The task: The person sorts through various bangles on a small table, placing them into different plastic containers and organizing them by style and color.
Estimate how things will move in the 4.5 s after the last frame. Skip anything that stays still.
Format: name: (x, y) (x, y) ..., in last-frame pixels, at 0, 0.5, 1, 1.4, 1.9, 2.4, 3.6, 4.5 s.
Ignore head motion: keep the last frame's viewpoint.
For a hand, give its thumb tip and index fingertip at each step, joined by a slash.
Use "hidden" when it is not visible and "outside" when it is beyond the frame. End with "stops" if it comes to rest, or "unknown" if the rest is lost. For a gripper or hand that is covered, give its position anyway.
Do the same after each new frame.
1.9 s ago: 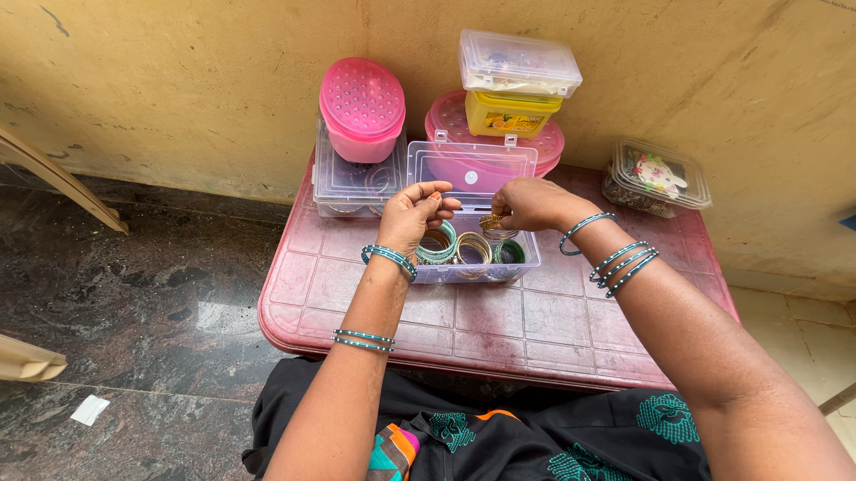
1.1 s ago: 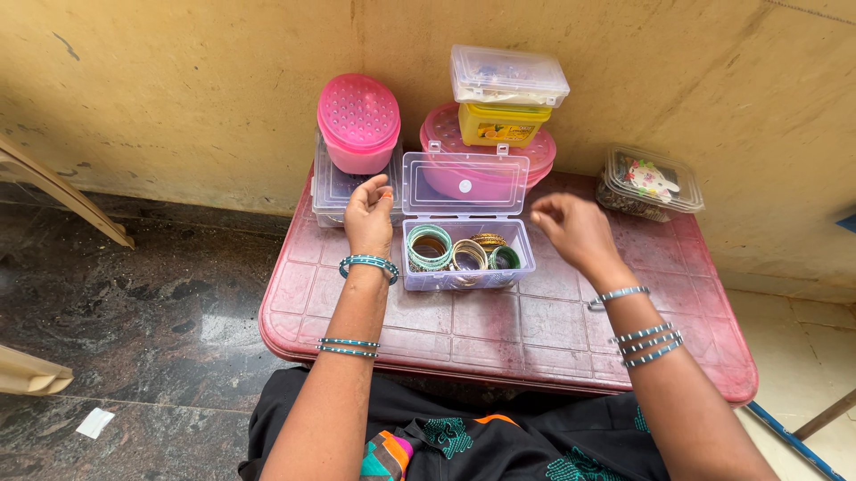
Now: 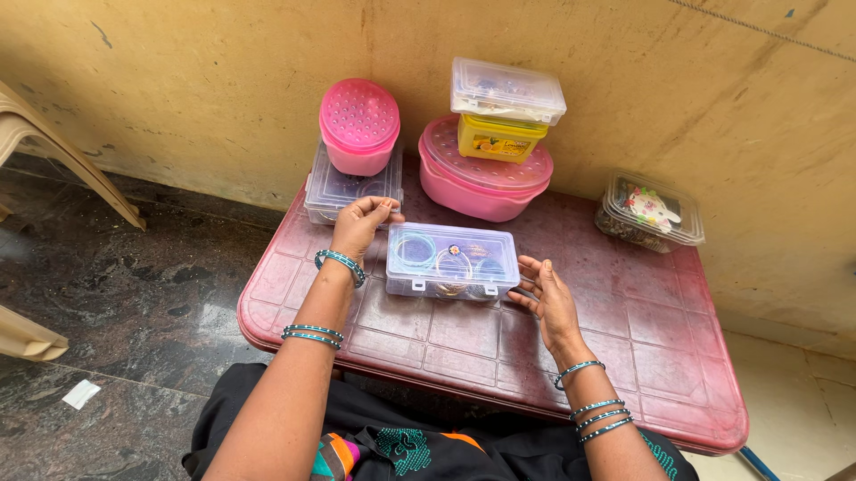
clear lavender hinged bangle box: (452, 261) (450, 261) (519, 260) (525, 259) (524, 260) (524, 259) (520, 260) (518, 263)
left hand: (388, 202)/(396, 204) (403, 235)/(394, 229) (479, 258)/(462, 217) (498, 280)/(488, 222) (495, 286)/(495, 233) (495, 287)/(500, 235) (484, 251)/(463, 205) (471, 259)/(454, 255)
right hand: (548, 262)/(520, 261) (513, 276)/(512, 265) (583, 277)/(582, 268) (556, 299)/(573, 256) (555, 296)/(563, 261) (554, 292)/(562, 268) (579, 274)/(593, 256) (574, 274)/(580, 283)

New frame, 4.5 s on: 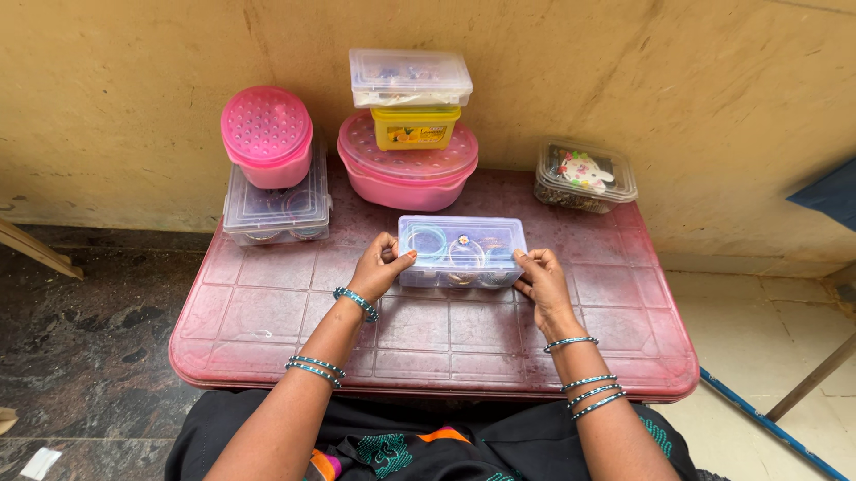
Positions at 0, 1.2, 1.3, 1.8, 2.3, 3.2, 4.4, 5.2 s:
clear lavender hinged bangle box: (461, 251) (520, 235) (532, 225) (600, 150) (596, 152) (602, 158) stops
small pink oval tub: (273, 164) (273, 164) (273, 164) (273, 164) (273, 164) (273, 164) (268, 162) (388, 281)
small pink dimpled oval lid: (266, 124) (266, 124) (266, 124) (266, 124) (266, 124) (266, 124) (261, 129) (396, 258)
left hand: (416, 255)/(397, 254) (473, 223)/(456, 206) (477, 211)/(463, 199) (552, 114)/(546, 108) (558, 119)/(547, 116) (439, 217)/(431, 178) (250, 202)/(240, 189) (320, 208)/(336, 209)
right hand: (518, 253)/(525, 260) (577, 238)/(585, 240) (593, 233)/(601, 231) (675, 211)/(678, 196) (645, 212)/(638, 203) (570, 228)/(563, 223) (286, 142)/(300, 156) (448, 265)/(438, 252)

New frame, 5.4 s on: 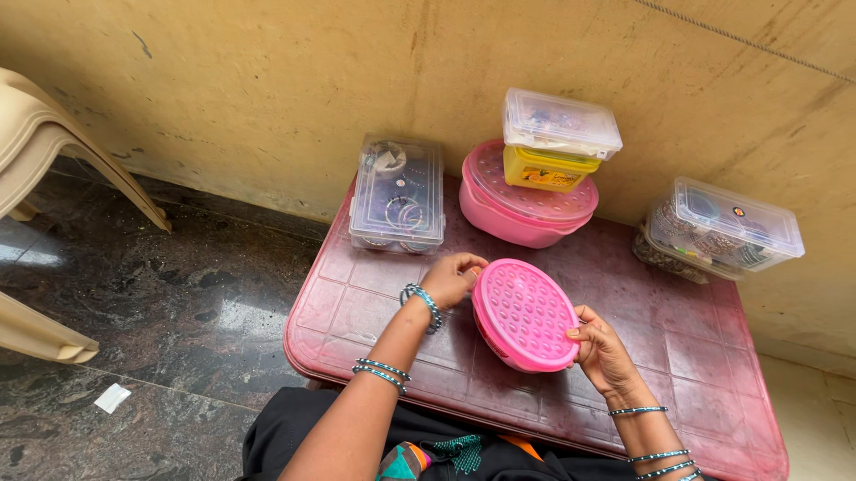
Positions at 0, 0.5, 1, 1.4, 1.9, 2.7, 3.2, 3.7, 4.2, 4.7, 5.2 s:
small pink oval tub: (519, 329) (530, 335) (531, 341) (535, 342) (530, 325) (527, 325) (521, 324) (513, 314) (521, 317) (573, 288) (577, 286)
small pink dimpled oval lid: (528, 311) (541, 317) (537, 328) (530, 334) (571, 301) (596, 297) (681, 307) (706, 323) stops
pile of multicolored bangles: hidden hidden hidden hidden (518, 321) (518, 321) (518, 321) (518, 321) (519, 318) (576, 290) (576, 293)
pink artificial rose: hidden hidden hidden hidden (551, 354) (551, 354) (551, 354) (551, 354) (558, 357) (616, 335) (631, 350)
nail polish bottle with white cap: hidden hidden hidden hidden (535, 304) (535, 304) (535, 304) (535, 304) (539, 303) (595, 280) (587, 287)
left hand: (481, 265)/(486, 265) (487, 284)/(487, 285) (491, 301)/(488, 298) (496, 296)/(489, 297) (489, 289)/(486, 288) (484, 292)/(483, 290) (478, 290)/(478, 288) (470, 280)/(467, 285) (488, 276)/(477, 280) (531, 297)/(508, 259) (565, 349)/(544, 279)
right hand: (574, 330)/(567, 319) (578, 317)/(582, 301) (493, 316)/(498, 265) (493, 311)/(494, 276) (555, 276)/(543, 254) (586, 339)/(575, 280) (658, 315)/(668, 301) (653, 306)/(694, 300) (566, 325)/(565, 321) (607, 297)/(619, 290) (597, 297)/(610, 289)

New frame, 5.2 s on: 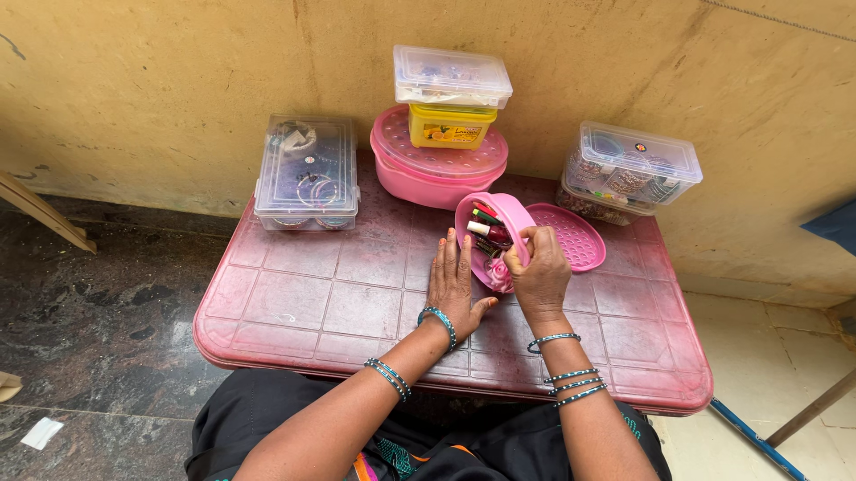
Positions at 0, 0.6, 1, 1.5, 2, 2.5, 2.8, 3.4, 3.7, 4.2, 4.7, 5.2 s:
small pink oval tub: (495, 239) (488, 227) (494, 223) (499, 224) (518, 220) (554, 211) (573, 210) (658, 226) (666, 244) (660, 260) stops
small pink dimpled oval lid: (566, 237) (566, 237) (566, 237) (566, 237) (566, 237) (566, 237) (566, 237) (566, 237) (566, 237) (566, 237) (563, 226) (586, 218)
pile of multicolored bangles: (487, 243) (478, 240) (477, 244) (477, 252) (483, 261) stops
pink artificial rose: (499, 273) (479, 277) (428, 244) stops
small red cosmetic pencil: (486, 210) (459, 225) (452, 233) (396, 222) stops
nail polish bottle with white cap: (486, 231) (448, 241) (443, 238) (437, 232) (430, 227) stops
left hand: (494, 305)/(463, 237) (489, 295)/(451, 231) (485, 296)/(446, 236) (476, 298)/(443, 237) (455, 293)/(438, 238) (439, 285)/(423, 231) (430, 281)/(419, 231) (393, 254)/(385, 210) (386, 249)/(376, 205) (386, 241)/(375, 201) (393, 238)/(380, 200) (389, 234)/(377, 196)
right hand: (513, 247)/(524, 237) (503, 251)/(512, 238) (503, 254)/(512, 238) (508, 256)/(510, 245) (525, 245)/(524, 240) (569, 238)/(571, 229) (588, 235)/(594, 227) (676, 253)/(694, 256) (688, 266)/(704, 266) (692, 274)/(695, 280) (565, 266)/(566, 251) (555, 255)/(561, 249)

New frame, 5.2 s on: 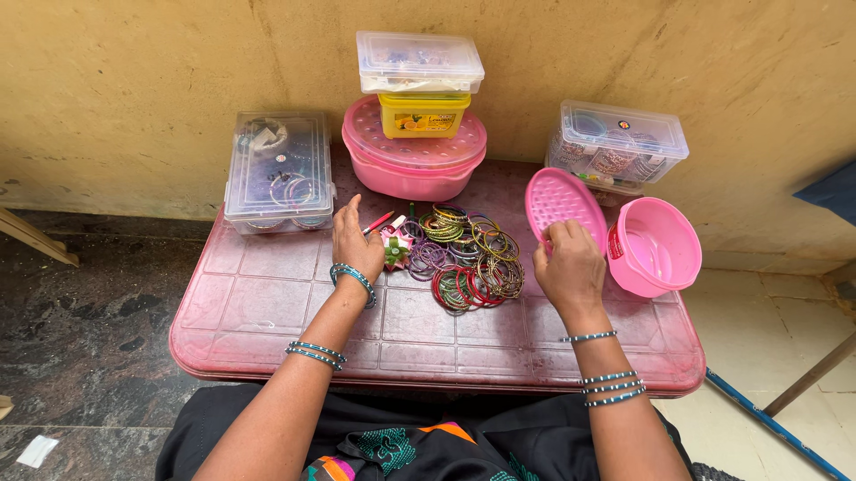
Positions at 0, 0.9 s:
small pink dimpled oval lid: (564, 210) (658, 238)
right hand: (541, 246)/(547, 239) (574, 235)/(581, 229)

